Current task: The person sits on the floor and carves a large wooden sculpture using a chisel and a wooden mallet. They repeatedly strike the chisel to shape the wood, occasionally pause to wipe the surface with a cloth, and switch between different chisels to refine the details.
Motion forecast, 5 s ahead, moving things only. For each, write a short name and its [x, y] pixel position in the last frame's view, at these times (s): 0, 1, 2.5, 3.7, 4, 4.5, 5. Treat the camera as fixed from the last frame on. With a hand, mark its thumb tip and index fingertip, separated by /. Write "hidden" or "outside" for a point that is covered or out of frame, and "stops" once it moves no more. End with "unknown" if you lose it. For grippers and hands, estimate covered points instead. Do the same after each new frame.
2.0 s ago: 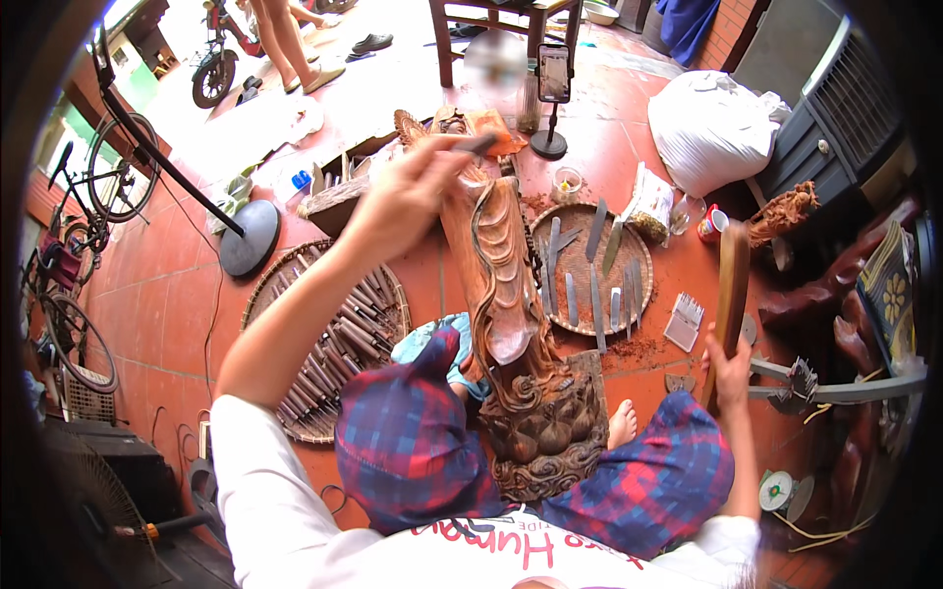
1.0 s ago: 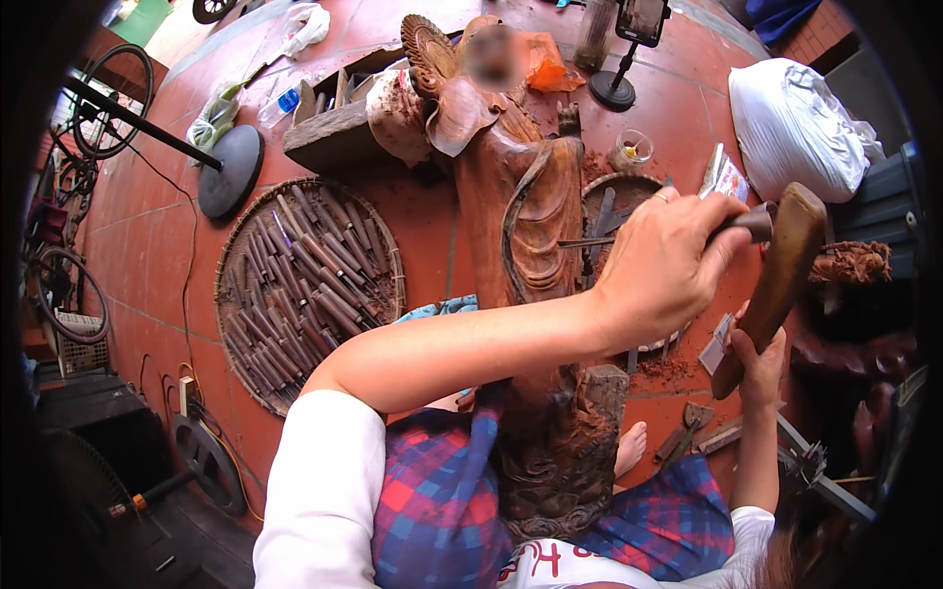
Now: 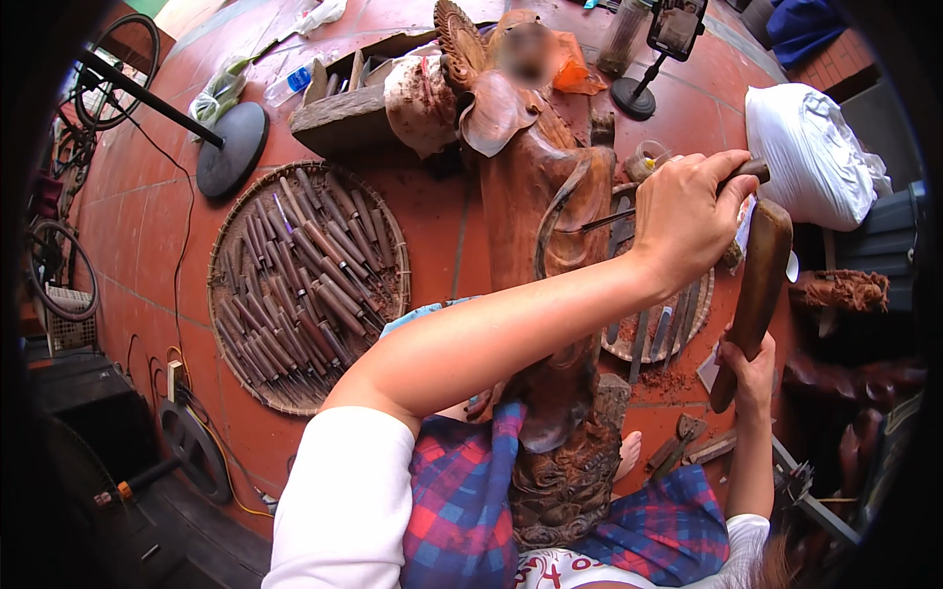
wooden-handled chisel: [678, 197] [677, 192] [680, 217] [686, 247] [679, 254] [669, 259] [668, 267]
long wooden mallet: [753, 305] [781, 271] [776, 297] [770, 312] [777, 319] [775, 319] [774, 341]
left hand: [747, 178]/[739, 159] [743, 175]/[735, 149] [750, 216]/[752, 185] [745, 267]/[756, 224] [742, 281]/[756, 238] [737, 289]/[755, 249] [730, 299]/[752, 265]
right hand: [721, 343]/[729, 329] [755, 301]/[767, 292] [742, 320]/[755, 309] [725, 339]/[741, 327] [725, 342]/[742, 334] [724, 341]/[739, 333] [719, 348]/[741, 337]

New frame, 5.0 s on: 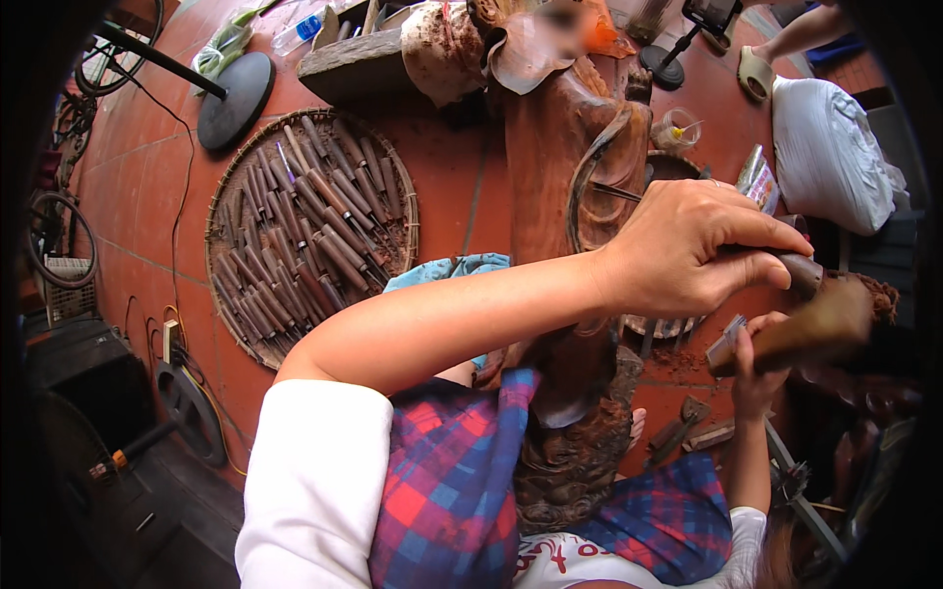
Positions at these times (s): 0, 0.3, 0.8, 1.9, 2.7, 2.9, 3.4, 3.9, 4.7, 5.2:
wooden-handled chisel: [710, 236] [707, 236] [698, 247] [685, 297] [688, 255] [674, 327] [649, 389] [678, 223] [560, 243] [547, 231]
long wooden mallet: [796, 331] [789, 325] [783, 338] [782, 380] [763, 364] [752, 373] [691, 359] [684, 356] [662, 365] [664, 363]
left hand: [772, 279]/[796, 246] [769, 281]/[794, 250] [758, 298]/[786, 279] [737, 372]/[759, 349] [741, 311]/[762, 287] [716, 421]/[747, 393] [688, 462]/[691, 400] [629, 50]/[678, 335] [566, 266]/[522, 295] [548, 230]/[506, 278]
right hand: [740, 332]/[764, 322] [737, 330]/[756, 321] [737, 333]/[750, 331] [707, 363]/[729, 339] [696, 352]/[724, 339] [695, 366]/[719, 356] [664, 389]/[682, 369] [658, 388]/[679, 362] [645, 397]/[664, 376] [663, 408]/[684, 376]

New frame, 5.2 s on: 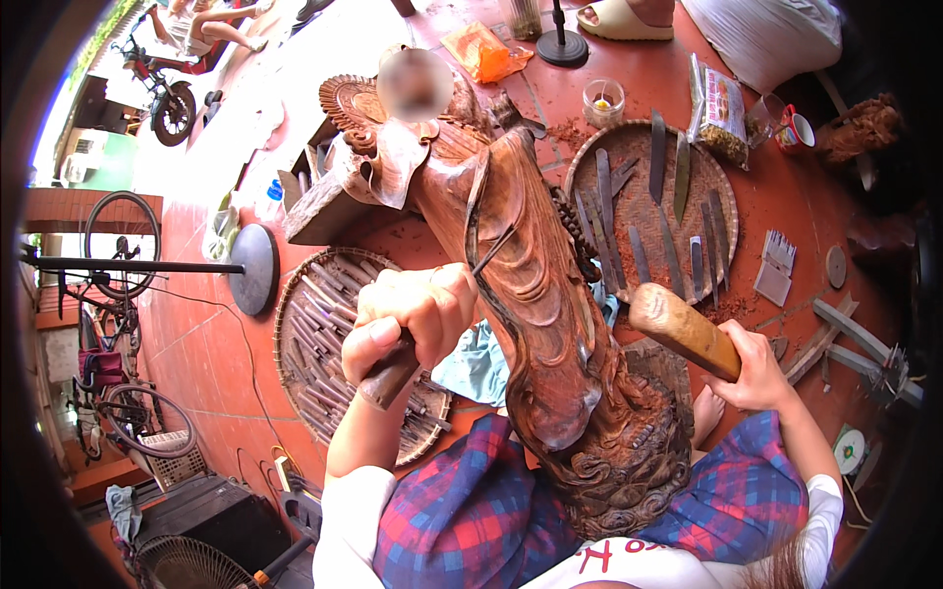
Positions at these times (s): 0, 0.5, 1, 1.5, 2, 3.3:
wooden-handled chisel: [418, 327] [444, 340] [459, 347] [484, 340] [508, 328] [538, 328]
long wooden mallet: [690, 334] [609, 442] [602, 434] [625, 429] [650, 413] [651, 400]
left hand: [389, 341]/[423, 362] [433, 359]/[447, 371] [464, 355]/[463, 372] [491, 340]/[483, 365] [519, 321]/[503, 355] [555, 313]/[537, 341]
right hand: [707, 378]/[714, 338] [678, 425]/[646, 386] [678, 423]/[635, 405] [681, 410]/[644, 401] [699, 393]/[676, 371] [693, 375]/[687, 354]

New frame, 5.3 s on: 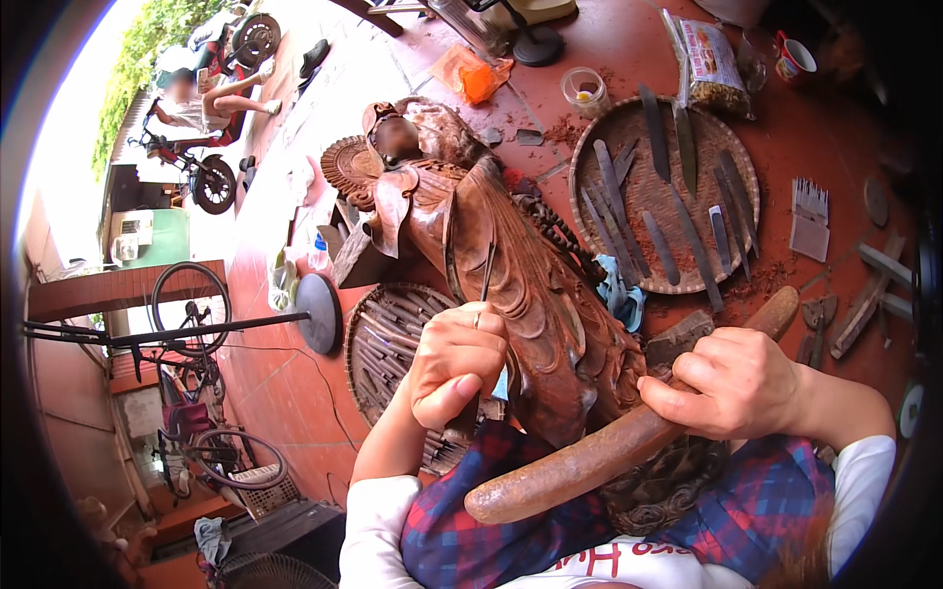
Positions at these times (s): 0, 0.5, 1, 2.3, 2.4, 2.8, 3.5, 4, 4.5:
wooden-handled chisel: [471, 361] [478, 359] [489, 351] [504, 340] [509, 338] [510, 331] [515, 323] [526, 356] [510, 348]
long wooden mallet: [637, 431] [630, 423] [636, 432] [656, 423] [636, 384] [659, 412] [651, 404] [658, 392] [649, 405]
left hand: [480, 389]/[472, 390] [493, 355]/[482, 374] [503, 328]/[498, 357] [522, 312]/[513, 341] [527, 311]/[517, 338] [526, 305]/[519, 332] [530, 300]/[521, 329] [554, 375]/[526, 373] [538, 370]/[513, 364]
right hand: [679, 402]/[653, 388] [680, 390]/[672, 367] [687, 376]/[681, 351] [681, 359]/[687, 338] [679, 358]/[691, 335] [682, 354]/[691, 323] [686, 353]/[690, 324] [693, 356]/[696, 320] [690, 373]/[683, 345]

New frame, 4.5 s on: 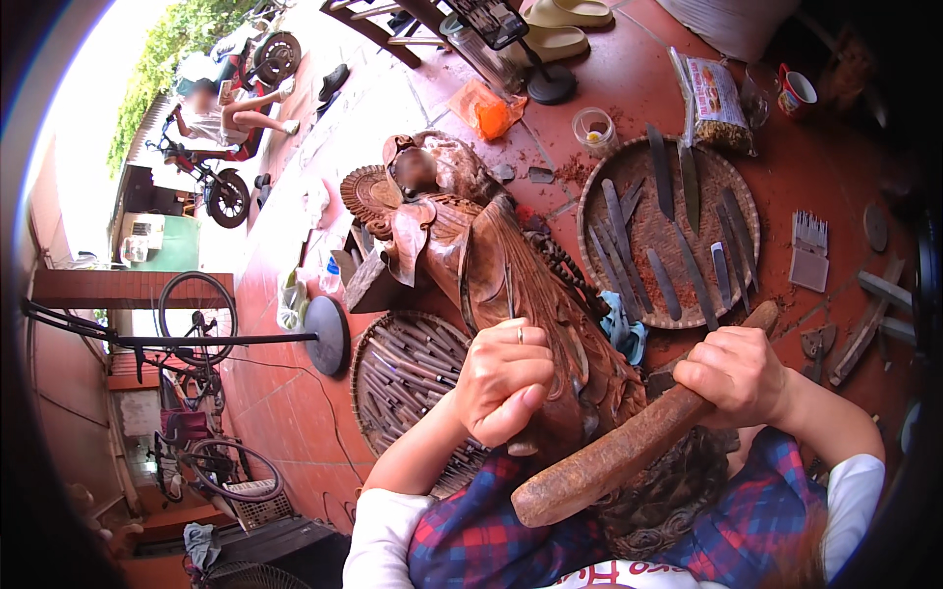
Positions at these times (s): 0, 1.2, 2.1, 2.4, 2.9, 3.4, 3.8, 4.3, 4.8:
wooden-handled chisel: [519, 375] [517, 339] [528, 345] [539, 363] [532, 359] [553, 324] [559, 307] [561, 303] [550, 310]
long wooden mallet: [648, 431] [647, 394] [644, 406] [656, 406] [674, 426] [737, 392] [744, 338] [735, 356] [724, 354]
left hand: [544, 396]/[521, 390] [534, 313]/[527, 352] [539, 317]/[529, 346] [572, 378]/[551, 375] [569, 369]/[546, 372] [579, 300]/[565, 324] [590, 283]/[579, 312] [597, 282]/[586, 308] [590, 291]/[574, 315]
right hand: [688, 402]/[681, 375] [686, 379]/[692, 344] [681, 377]/[687, 348] [687, 379]/[695, 352] [693, 393]/[697, 365] [707, 357]/[719, 332] [720, 340]/[737, 318] [712, 335]/[729, 321] [708, 337]/[722, 321]

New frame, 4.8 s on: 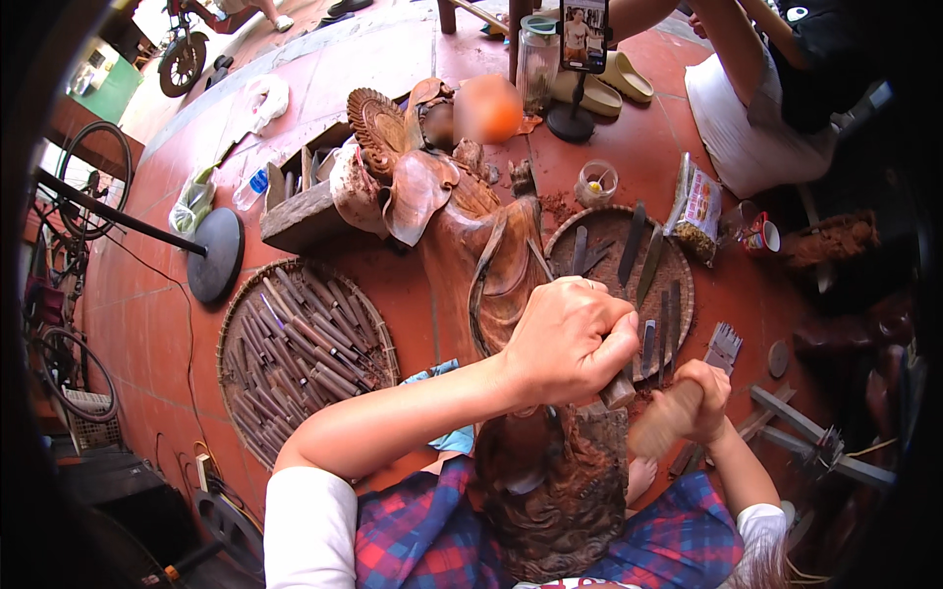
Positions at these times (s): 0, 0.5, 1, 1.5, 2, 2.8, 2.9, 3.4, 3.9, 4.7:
wooden-handled chisel: [582, 330] [585, 351] [585, 338] [596, 320] [594, 316] [595, 304] [589, 297] [594, 317] [591, 322] [597, 314]
long wooden mallet: [672, 412] [672, 420] [675, 450] [700, 418] [688, 424] [658, 406] [656, 394] [679, 386] [692, 427] [694, 413]
left hand: [637, 327]/[600, 343] [635, 367]/[603, 370] [638, 341]/[603, 352] [651, 311]/[617, 331] [643, 308]/[610, 326] [645, 294]/[614, 315] [640, 289]/[609, 310] [649, 317]/[611, 329] [645, 316]/[607, 329] [652, 299]/[613, 317]
right hand: [658, 395]/[681, 385] [648, 403]/[678, 386] [649, 410]/[678, 394] [662, 391]/[686, 379] [659, 388]/[681, 374] [650, 379]/[677, 363] [649, 380]/[676, 362] [649, 384]/[680, 365] [653, 399]/[676, 378] [649, 400]/[677, 380]

